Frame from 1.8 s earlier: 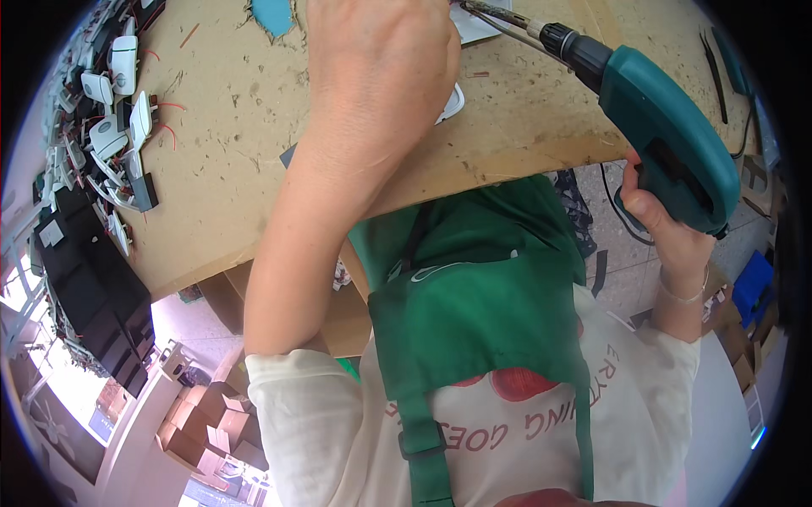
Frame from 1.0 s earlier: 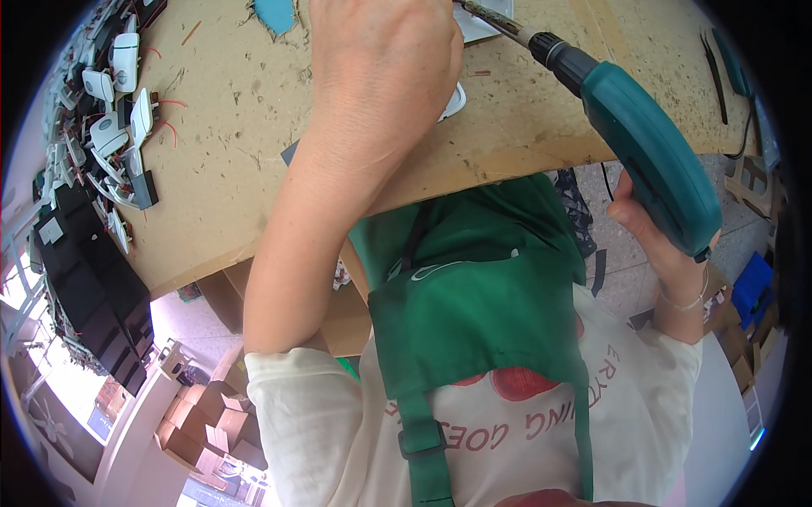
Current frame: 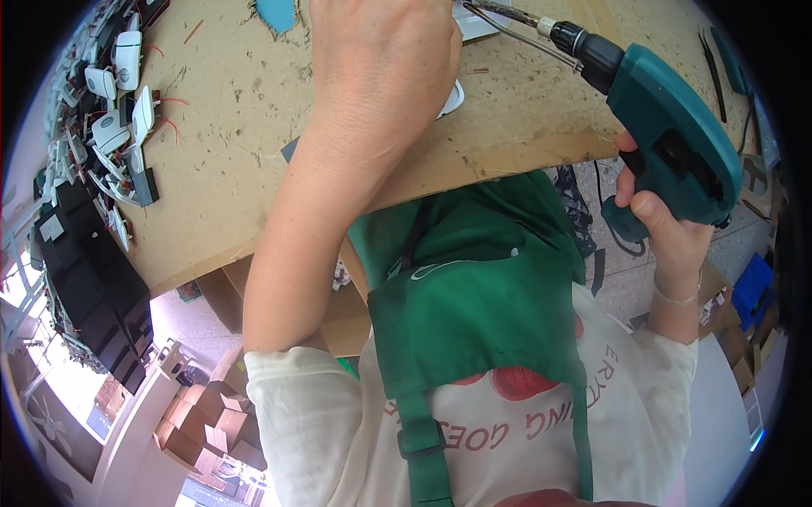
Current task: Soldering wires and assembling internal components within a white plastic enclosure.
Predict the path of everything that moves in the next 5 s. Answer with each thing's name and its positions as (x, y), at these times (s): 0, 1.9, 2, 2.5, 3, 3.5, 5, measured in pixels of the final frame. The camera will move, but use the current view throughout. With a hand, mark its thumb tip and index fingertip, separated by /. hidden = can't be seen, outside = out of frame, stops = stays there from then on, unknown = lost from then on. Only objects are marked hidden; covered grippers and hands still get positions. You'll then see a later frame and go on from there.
right hand: (628, 199)/(634, 139) (613, 194)/(626, 145) (612, 193)/(626, 145) (608, 197)/(621, 154) (612, 202)/(626, 150) (607, 197)/(620, 149) (612, 202)/(626, 152)

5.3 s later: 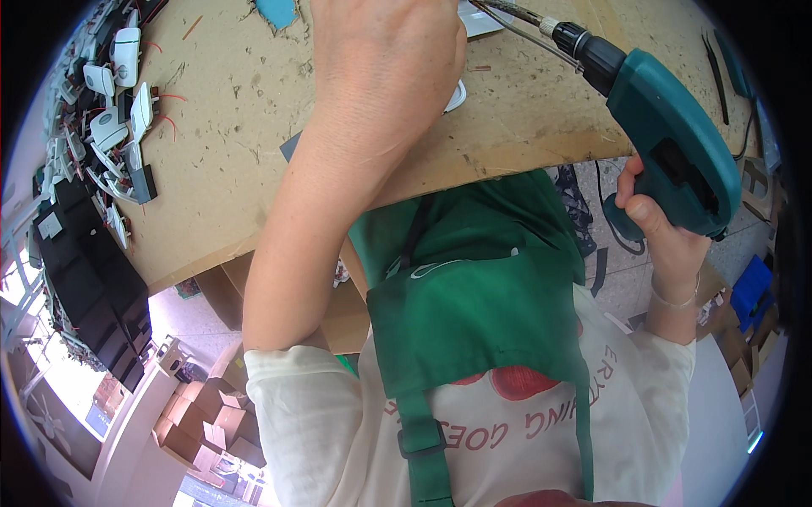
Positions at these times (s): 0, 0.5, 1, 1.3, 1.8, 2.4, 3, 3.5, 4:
teal soldering gun: (669, 132) (668, 128) (657, 122) (659, 125) (664, 130) (694, 168) (700, 186) (701, 171) (255, 249)
right hand: (621, 207)/(635, 153) (621, 205)/(631, 149) (615, 200)/(628, 146) (614, 202)/(627, 147) (616, 205)/(628, 150) (645, 241)/(669, 140) (661, 259)/(683, 159) (658, 248)/(660, 162) (692, 252)/(684, 215)

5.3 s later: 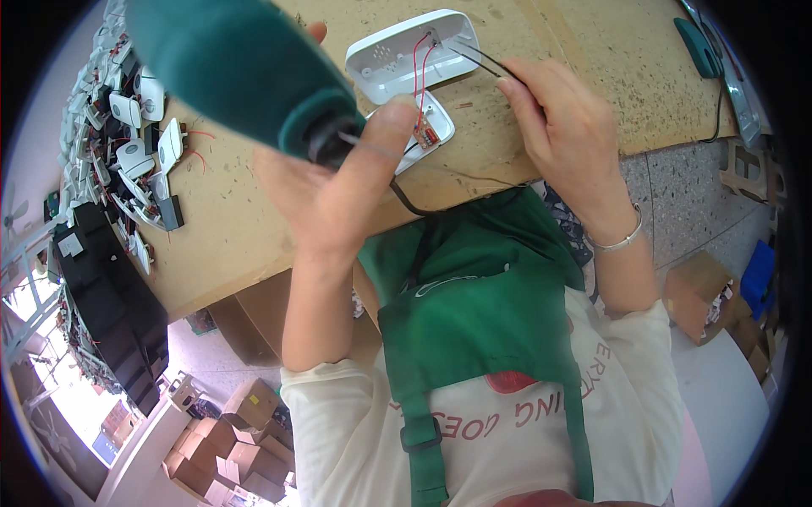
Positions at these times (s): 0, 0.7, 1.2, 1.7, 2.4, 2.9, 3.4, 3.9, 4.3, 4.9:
teal soldering gun: (241, 70) (330, 45) (357, 50) (358, 45) (362, 49) (356, 43) (349, 44) (310, 65) (381, 108) (637, 116)
black tweezers: (488, 62) (470, 55) (468, 53) (469, 53) (466, 58) (463, 57) (466, 60) (631, 83) (697, 119) hidden
left hand: (411, 110)/(323, 50) (432, 100)/(393, 72) (436, 103)/(388, 69) (438, 97)/(388, 51) (435, 106)/(383, 57) (432, 108)/(385, 51) (429, 105)/(380, 55) (455, 138)/(373, 68) (506, 199)/(458, 95) (579, 199)/(576, 129)
right hand: (506, 87)/(509, 72) (485, 74)/(497, 72) (487, 65)/(498, 61) (493, 67)/(499, 60) (485, 74)/(489, 67) (483, 65)/(496, 65) (490, 78)/(497, 73) (640, 98)/(644, 92) (699, 126)/(700, 120) (632, 359)/(624, 287)

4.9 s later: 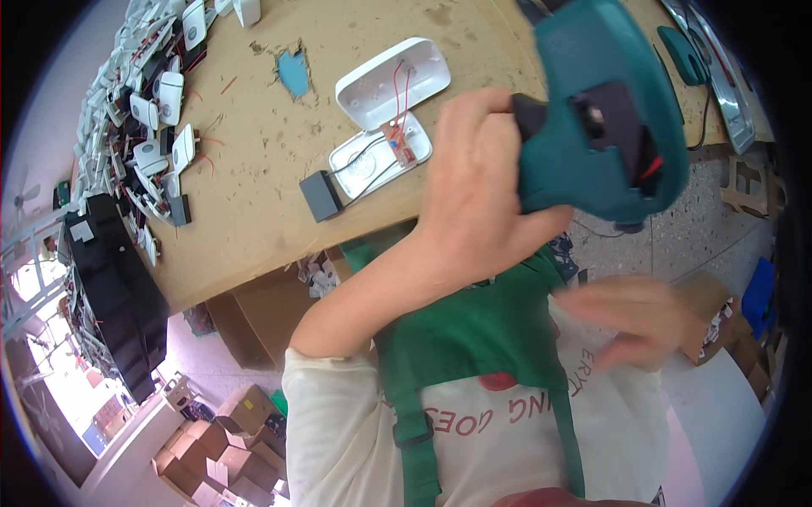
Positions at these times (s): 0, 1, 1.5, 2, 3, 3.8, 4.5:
teal soldering gun: (603, 120) (664, 164) (651, 155) (662, 147) (628, 78) (625, 72) outside
white plastic enclosure shell: (392, 81) (410, 69) (391, 45) (269, 288) hidden hidden hidden
white cover with wired circuit board and battery: (379, 156) (379, 156) (360, 105) (261, 323) hidden hidden hidden
white plastic enclosure shell: hidden hidden hidden hidden outside (350, 31) (359, 37)
white cover with wired circuit board and battery: (184, 148) (184, 148) (184, 148) (184, 148) (184, 148) (182, 117) (227, 158)
left hand: (550, 203)/(538, 134) (408, 157)/(371, 56) (349, 88)/(350, 74) (243, 316)/(243, 295) outside (192, 130)/(172, 102) (325, 54)/(308, 21)
right hand: (605, 365)/(596, 291) (653, 230)/(622, 135) (640, 223)/(609, 132) (653, 199)/(629, 124) (630, 131)/(592, 72) (620, 126)/(586, 66) outside

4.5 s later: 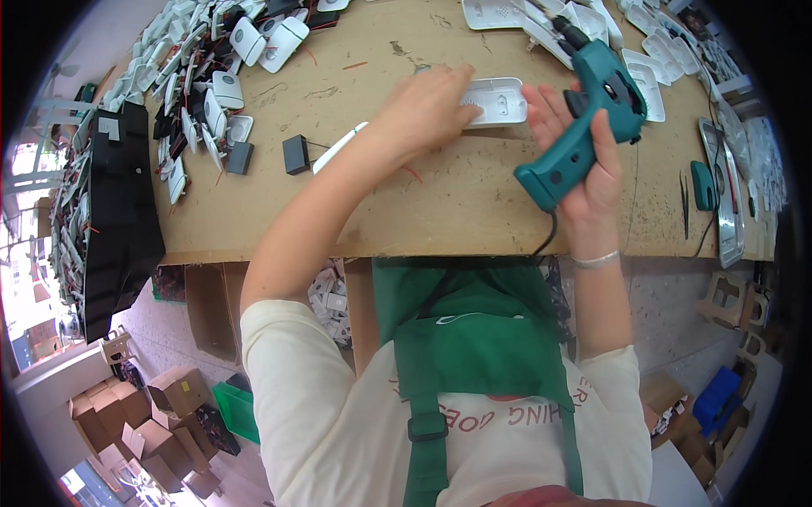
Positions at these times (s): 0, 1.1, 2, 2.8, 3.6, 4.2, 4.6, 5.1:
teal soldering gun: (599, 101) (616, 170) (601, 175) (600, 179) (632, 284) (605, 275) (611, 266) (610, 261)
white plastic enclosure shell: (490, 103) (535, 153) (528, 153) (533, 149) (554, 174) stops
white cover with wired circuit board and battery: (339, 148) (374, 157) (429, 201) (511, 226) (513, 212) stops
left hand: (473, 107)/(468, 71) (374, 135)/(376, 134) (439, 156)/(446, 150) (538, 179)/(539, 172) (536, 156)/(537, 153) stops
right hand: (606, 116)/(571, 89) (618, 187)/(589, 154) (609, 186)/(582, 153) (611, 178)/(578, 147) (592, 308)/(611, 266) (565, 303)/(578, 285) (569, 299)/(583, 279) (569, 296)/(582, 276)

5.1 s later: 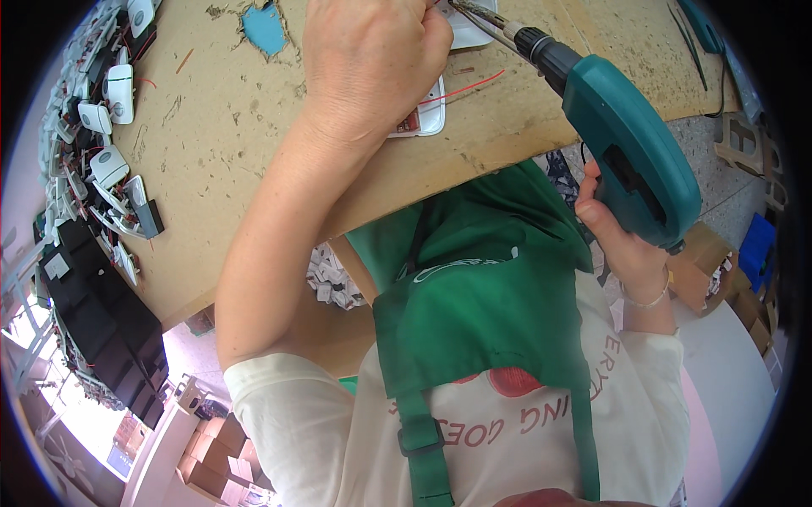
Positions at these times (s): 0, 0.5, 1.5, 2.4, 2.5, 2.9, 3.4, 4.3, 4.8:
teal soldering gun: (625, 142) (623, 141) (651, 186) (627, 150) stops
right hand: (573, 209)/(587, 171) (573, 209)/(585, 164) (579, 234)/(592, 181) (571, 201)/(588, 165) (576, 200)/(590, 161) (570, 196)/(591, 151) (575, 204)/(590, 172) (569, 200)/(590, 147) (573, 202)/(596, 149)

